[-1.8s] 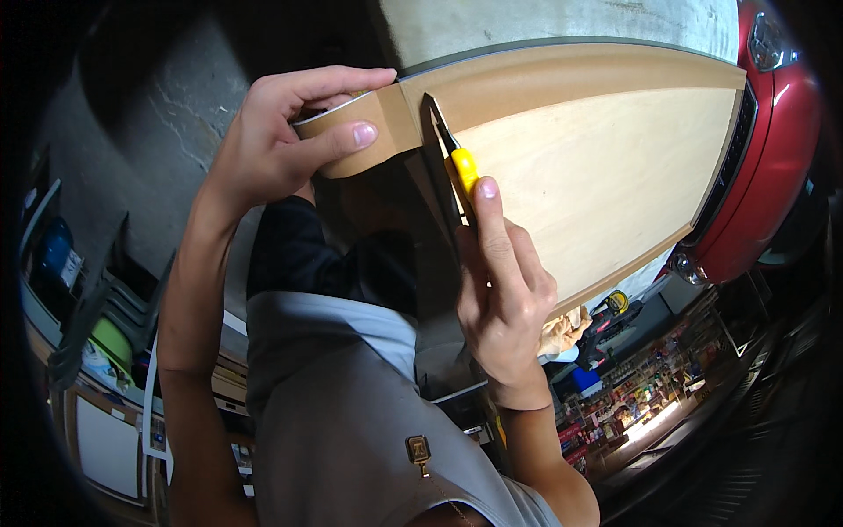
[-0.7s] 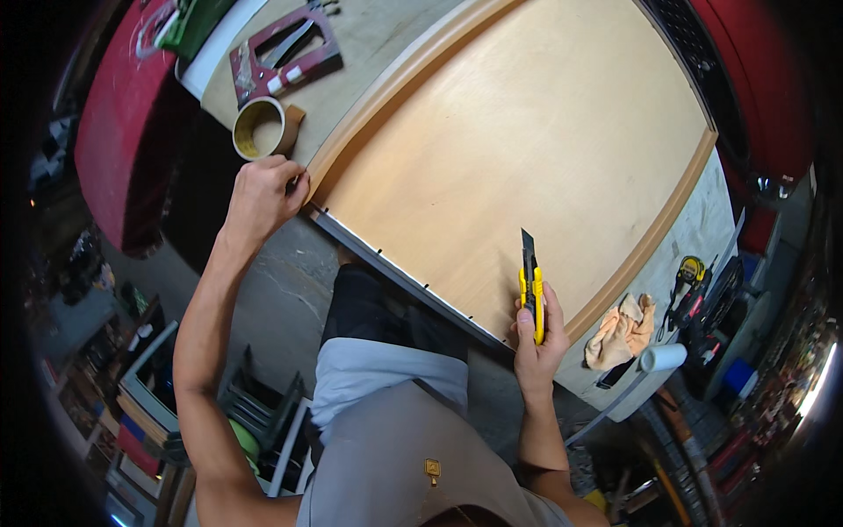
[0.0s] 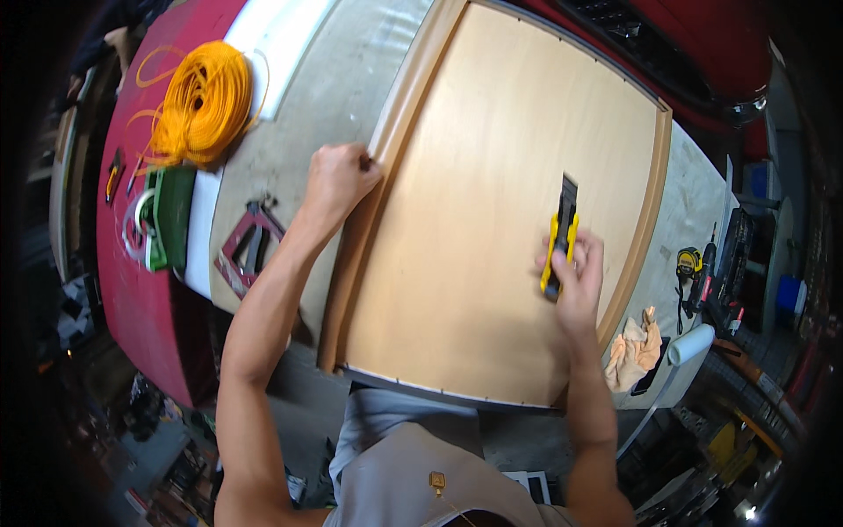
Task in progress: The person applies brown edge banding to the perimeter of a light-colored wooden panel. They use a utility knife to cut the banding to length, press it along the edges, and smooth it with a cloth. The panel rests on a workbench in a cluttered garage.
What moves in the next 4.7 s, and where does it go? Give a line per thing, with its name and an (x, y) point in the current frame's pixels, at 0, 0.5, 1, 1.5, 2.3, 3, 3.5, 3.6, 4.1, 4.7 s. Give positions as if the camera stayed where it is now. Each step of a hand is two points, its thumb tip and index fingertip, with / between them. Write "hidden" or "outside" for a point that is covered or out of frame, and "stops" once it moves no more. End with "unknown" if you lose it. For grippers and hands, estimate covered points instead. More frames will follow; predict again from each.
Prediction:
light wooden framed panel: (507, 198) (507, 198) (507, 198) (507, 198) (507, 198) (507, 198) (505, 210) (505, 207) (485, 163) (505, 251)
yellow utility knife: (560, 241) (508, 7) (492, 10) (494, 10) (585, 132) (453, 174) stops
left hand: (372, 164)/(365, 157) (452, 2)/outside (458, 4)/outside (458, 4)/outside outside (418, 17)/(413, 8) (528, 24)/(518, 11) (519, 10)/outside outside (295, 233)/(277, 239)
right hand: (556, 248)/(567, 228) (502, 8)/outside (482, 5)/(478, 0) (482, 5)/outside (591, 130)/(579, 96) (480, 270)/(486, 267) (447, 394)/(441, 397) (452, 398)/(446, 396) (577, 339)/(566, 340) (656, 268)/(650, 271)

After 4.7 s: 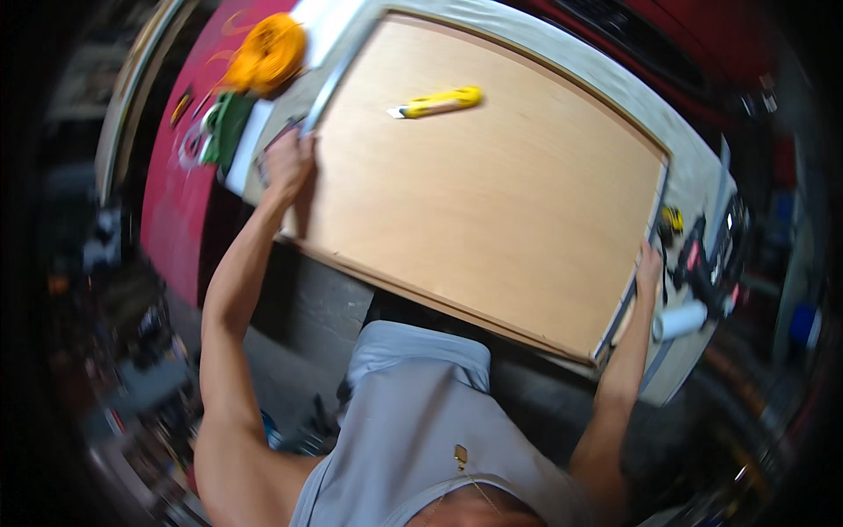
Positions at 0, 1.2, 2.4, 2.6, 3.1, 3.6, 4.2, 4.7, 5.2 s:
peach cloth: hidden (681, 390) (590, 244) stops
left hand: (311, 133)/(299, 140) (418, 302)/(432, 279) (497, 297)/(488, 293) (505, 294)/(489, 293) (482, 300)/(478, 285) (442, 293)/(450, 282) (462, 311)/(477, 298) (512, 330)/(518, 320) (525, 338)/(539, 327)
right hand: (644, 238)/(641, 245) (733, 388)/(734, 377) (543, 334)/(545, 329) (490, 313)/(490, 312) (316, 236)/(318, 235) (406, 306)/(409, 299) (503, 319)/(507, 312) (550, 334)/(547, 328) (582, 346)/(578, 339)

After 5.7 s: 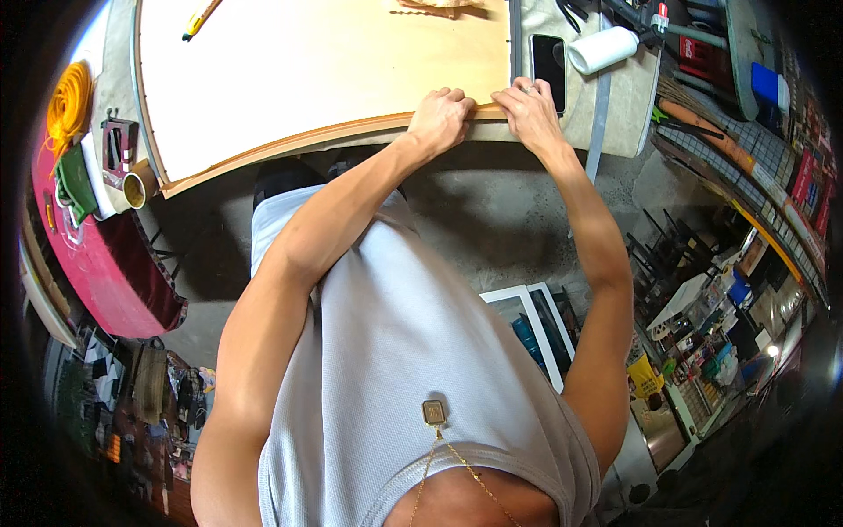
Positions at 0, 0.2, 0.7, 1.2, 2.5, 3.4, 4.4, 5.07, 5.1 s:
left hand: (463, 125)/(469, 109) (467, 124)/(472, 112) (458, 123)/(462, 114) (278, 144)/(288, 132) (192, 181)/(196, 174) (187, 171)/(188, 171) (173, 182)/(164, 162) (180, 184)/(180, 173) (180, 184)/(180, 173)
right hand: (510, 105)/(498, 98) (508, 107)/(500, 104) (506, 122)/(503, 112) (345, 144)/(334, 116) (240, 165)/(235, 157) (201, 180)/(200, 169) (190, 173)/(193, 167) stops

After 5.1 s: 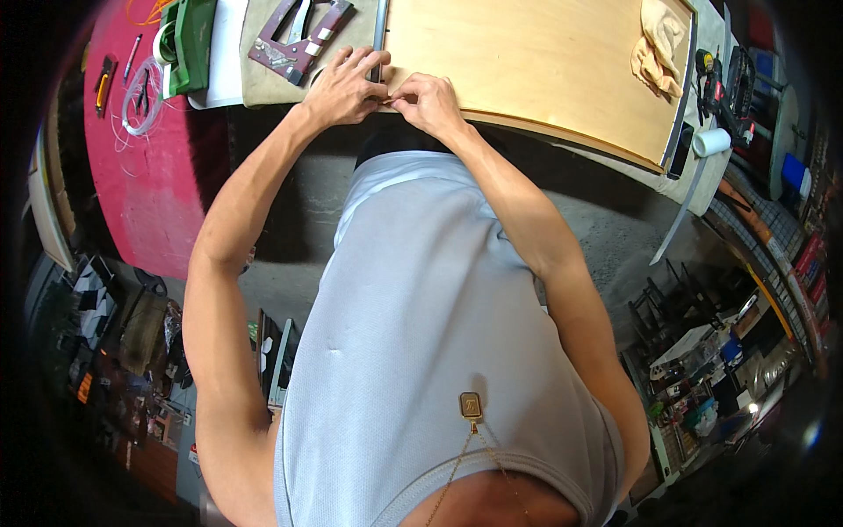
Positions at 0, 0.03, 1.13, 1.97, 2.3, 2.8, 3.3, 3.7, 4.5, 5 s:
peach cloth: (659, 47) (659, 47) (659, 47) (659, 47) (659, 47) (659, 47) (690, 91) (731, 250) (682, 165) (673, 157)
left hand: (373, 105)/(383, 94) (372, 105)/(382, 94) (382, 94)/(387, 72) (376, 106)/(375, 95) (377, 110)/(380, 96) (412, 102)/(420, 100) (527, 120)/(531, 111) (612, 148)/(613, 136) (591, 146)/(596, 117) (397, 95)/(346, 81)
right hand: (395, 103)/(397, 98) (395, 103)/(397, 98) (399, 97)/(397, 95) (398, 113)/(392, 107) (408, 117)/(408, 94) (541, 69)/(558, 61) (712, 97)/(723, 82) (759, 262)/(760, 239) (646, 164)/(645, 157) (631, 153)/(627, 148)

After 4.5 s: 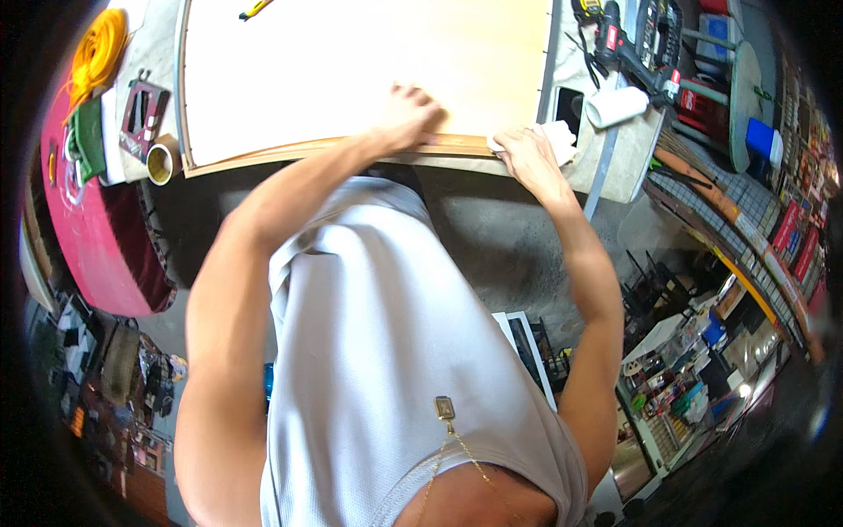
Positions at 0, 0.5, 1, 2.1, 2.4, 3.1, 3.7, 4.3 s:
peach cloth: (551, 142) (530, 135) (399, 125) (238, 154) (243, 151) (250, 153) (436, 134) (549, 136)
left hand: (432, 146)/(435, 110) (215, 151)/(179, 150) (185, 164)/(179, 170) (204, 163)/(194, 157) (208, 161)/(200, 152) (212, 160)/(203, 146) (213, 161)/(198, 145) (204, 156)/(189, 143)
right hand: (503, 151)/(500, 144) (481, 143)/(473, 138) (347, 138)/(342, 135) (217, 151)/(217, 144) (221, 147)/(219, 141) (216, 150)/(216, 141) (419, 139)/(426, 134) (534, 133)/(539, 133)

